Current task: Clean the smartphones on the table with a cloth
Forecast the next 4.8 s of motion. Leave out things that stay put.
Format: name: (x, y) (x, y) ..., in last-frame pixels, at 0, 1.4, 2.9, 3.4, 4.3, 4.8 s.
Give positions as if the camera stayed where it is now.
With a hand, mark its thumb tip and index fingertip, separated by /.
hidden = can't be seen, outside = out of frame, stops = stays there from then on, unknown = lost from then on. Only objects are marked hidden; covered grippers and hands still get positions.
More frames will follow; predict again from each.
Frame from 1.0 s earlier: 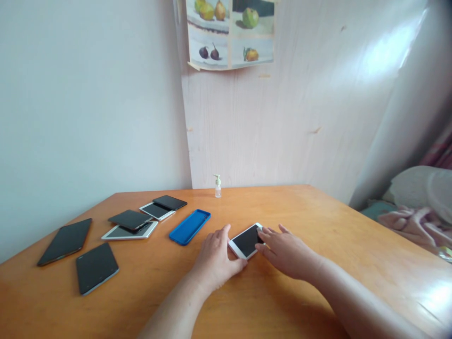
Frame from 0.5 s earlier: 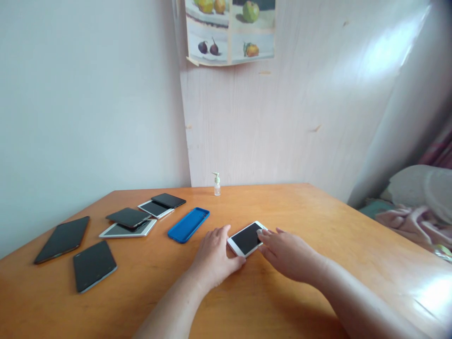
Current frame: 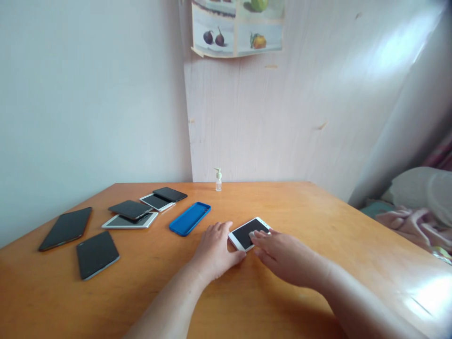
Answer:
small grey cleaning cloth: (253, 234) (242, 235) (231, 232) (230, 234) (240, 241) (242, 243)
left hand: (242, 252)/(233, 225) (242, 253)/(234, 226) (239, 250)/(227, 217) (236, 252)/(227, 218) (241, 251)/(230, 220) (242, 251)/(230, 220)
right hand: (258, 249)/(250, 242) (245, 249)/(237, 242) (239, 245)/(229, 235) (235, 253)/(225, 238) (253, 261)/(239, 247) (257, 264)/(240, 251)

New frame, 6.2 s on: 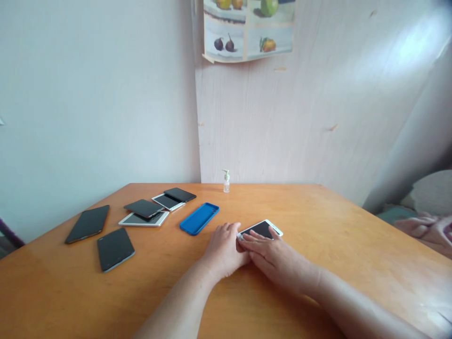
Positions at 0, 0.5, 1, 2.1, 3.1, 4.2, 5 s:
small grey cleaning cloth: (240, 236) (240, 232) (241, 233) (270, 222) (273, 229) (249, 242) (266, 223)
left hand: (248, 252)/(242, 229) (247, 251)/(237, 219) (247, 251)/(238, 221) (251, 254)/(240, 222) (252, 254)/(240, 223) stops
right hand: (254, 252)/(238, 245) (249, 245)/(237, 235) (250, 246)/(239, 235) (267, 237)/(265, 227) (277, 244)/(269, 235) (260, 256)/(245, 247) (265, 233)/(262, 227)

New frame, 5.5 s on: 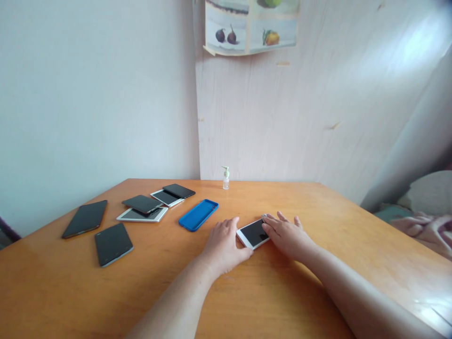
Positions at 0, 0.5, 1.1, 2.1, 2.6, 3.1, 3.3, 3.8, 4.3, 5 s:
white smartphone: (255, 234) (255, 234) (252, 234) (254, 231) (257, 231) (253, 230) (252, 230) (250, 230) (249, 235) (257, 286)
small grey cleaning cloth: (265, 218) (263, 218) (261, 220) (255, 229) (255, 233) hidden hidden hidden (265, 225) (277, 254)
left hand: (249, 251)/(240, 221) (249, 251)/(238, 216) (249, 250)/(237, 217) (250, 250)/(241, 222) (251, 250)/(245, 231) (247, 246)/(242, 226) (247, 245)/(240, 226) (246, 244)/(239, 227) (238, 256)/(235, 231) (238, 314)/(239, 312)
right hand: (265, 226)/(261, 219) (265, 223)/(262, 215) (261, 233)/(255, 223) (260, 245)/(251, 235) (260, 249)/(251, 237) (259, 239)/(257, 237) (262, 235)/(260, 239) (263, 229)/(257, 227) (264, 216)/(262, 213) (282, 251)/(274, 244)

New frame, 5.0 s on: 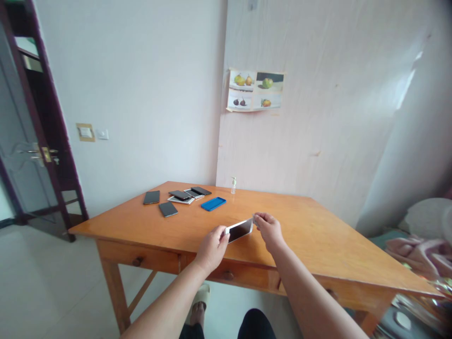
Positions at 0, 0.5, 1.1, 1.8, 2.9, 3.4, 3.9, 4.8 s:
right hand: (255, 217)/(254, 217) (241, 224)/(240, 226) (245, 222)/(244, 226) (243, 222)/(242, 228) (252, 216)/(250, 223) (254, 215)/(253, 223) (242, 222)/(242, 228) (246, 219)/(246, 226)

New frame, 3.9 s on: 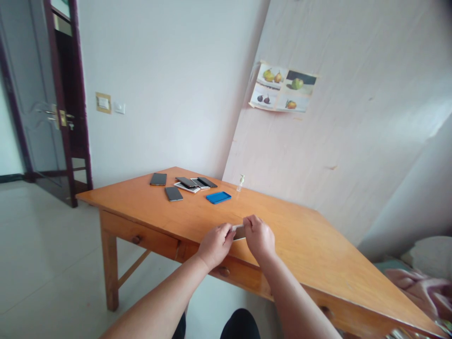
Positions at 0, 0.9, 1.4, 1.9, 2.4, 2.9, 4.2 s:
left hand: (233, 232)/(234, 237) (234, 232)/(233, 237) (233, 232)/(233, 235) (232, 232)/(232, 233) (233, 232)/(231, 234) (232, 230)/(230, 233) (238, 240)/(228, 211)
right hand: (248, 220)/(246, 226) (253, 218)/(251, 225) (262, 215)/(259, 222) (256, 216)/(254, 222) (249, 217)/(246, 224) (261, 220)/(258, 227) (258, 223)/(255, 229)

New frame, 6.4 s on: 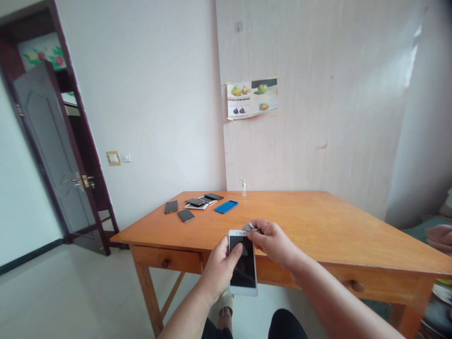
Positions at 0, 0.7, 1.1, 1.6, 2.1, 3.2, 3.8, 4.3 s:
white smartphone: (236, 241) (233, 242) (235, 244) (233, 248) hidden (235, 254) (225, 257) (233, 264)
small grey cleaning cloth: (249, 228) (242, 235) (242, 238) (237, 244) (233, 247) (243, 240) (238, 260) (242, 246)
right hand: (247, 233)/(246, 235) (243, 231)/(243, 234) (241, 234)/(242, 240) (241, 238)/(241, 244) (239, 242)/(239, 247) (245, 233)/(246, 240) (238, 260)/(238, 266) (242, 246)/(242, 253)

